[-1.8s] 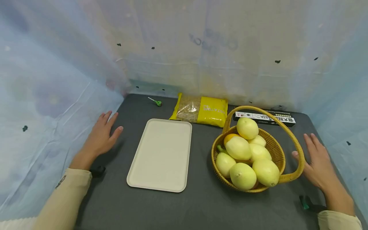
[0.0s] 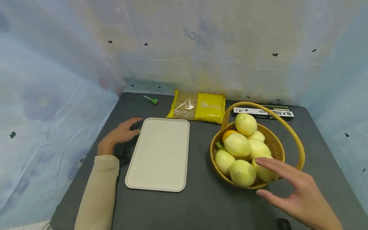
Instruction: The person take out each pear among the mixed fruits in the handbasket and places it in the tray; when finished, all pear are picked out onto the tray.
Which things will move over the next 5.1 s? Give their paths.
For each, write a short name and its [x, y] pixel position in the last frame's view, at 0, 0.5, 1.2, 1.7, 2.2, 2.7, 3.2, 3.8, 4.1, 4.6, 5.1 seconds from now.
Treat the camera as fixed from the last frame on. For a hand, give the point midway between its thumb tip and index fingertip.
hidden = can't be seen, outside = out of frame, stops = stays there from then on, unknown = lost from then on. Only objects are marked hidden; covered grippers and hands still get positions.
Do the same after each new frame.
pale yellow-green pear: [243, 173] [243, 173] [242, 173] [243, 163] [226, 147] [180, 131] [155, 122] [154, 124] [151, 125] stops
right hand: [256, 179] [239, 175] [237, 174] [241, 166] [224, 149] [176, 131] [150, 121] [149, 122] [147, 123] [148, 123] [155, 142]

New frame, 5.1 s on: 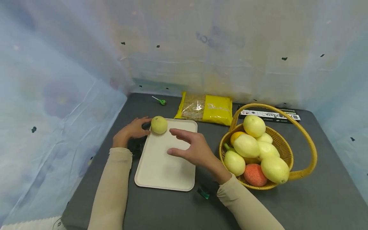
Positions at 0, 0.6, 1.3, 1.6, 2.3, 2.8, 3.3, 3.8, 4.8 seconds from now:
pale yellow-green pear: [247, 146] [247, 146] [247, 146] [246, 146] [257, 145] [248, 147] [246, 145] [245, 144] [219, 129]
right hand: [167, 141] [228, 154] [245, 145] [242, 145] [253, 145] [244, 145] [242, 144] [244, 144] [219, 130]

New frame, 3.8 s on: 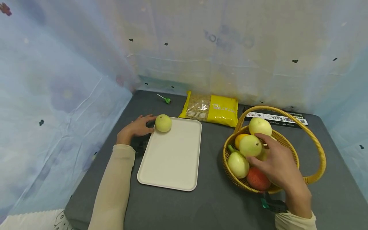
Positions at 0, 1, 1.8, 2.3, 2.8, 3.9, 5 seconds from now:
pale yellow-green pear: [251, 146] [225, 130] [188, 123] [183, 124] [182, 126] [178, 126] [178, 126]
right hand: [249, 146] [224, 132] [186, 122] [180, 121] [180, 123] [186, 141] [243, 161]

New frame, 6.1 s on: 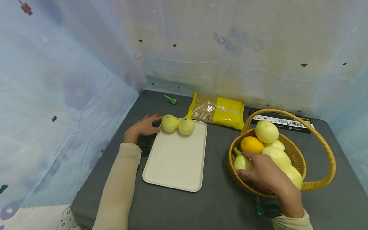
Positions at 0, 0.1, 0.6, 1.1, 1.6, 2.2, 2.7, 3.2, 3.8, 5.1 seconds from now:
pale yellow-green pear: [243, 167] [243, 167] [244, 166] [241, 157] [226, 148] [195, 139] [176, 136] [167, 137] [163, 139] [163, 140]
right hand: [237, 165] [237, 165] [236, 165] [236, 156] [223, 147] [192, 139] [172, 135] [163, 137] [159, 138] [260, 164]

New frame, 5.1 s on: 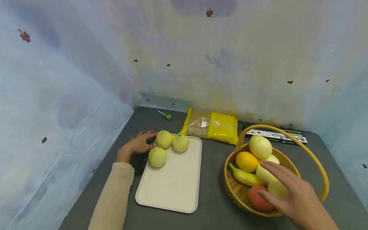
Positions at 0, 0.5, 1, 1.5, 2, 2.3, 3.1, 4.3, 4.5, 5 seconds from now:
pale yellow-green pear: [281, 191] [280, 192] [276, 192] [273, 191] [265, 185] [261, 183] [254, 179] [229, 162] [215, 159] [189, 156]
right hand: [255, 181] [266, 190] [266, 191] [266, 188] [257, 182] [253, 184] [248, 180] [225, 161] [210, 158] [185, 156]

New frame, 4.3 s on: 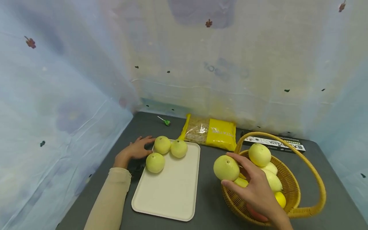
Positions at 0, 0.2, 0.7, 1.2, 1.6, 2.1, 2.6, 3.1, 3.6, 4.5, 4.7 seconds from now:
pale yellow-green pear: [227, 169] [212, 166] [187, 162] [178, 164] [175, 167] stops
pale yellow-green pear: [271, 181] [271, 181] [271, 181] [271, 181] [271, 181] [271, 181] [271, 181] [271, 181] [264, 178] [260, 182] [260, 182]
right hand: [222, 168] [208, 165] [183, 162] [173, 162] [170, 165] [174, 169] [230, 183] [256, 178] [260, 177] [256, 180] [256, 181]

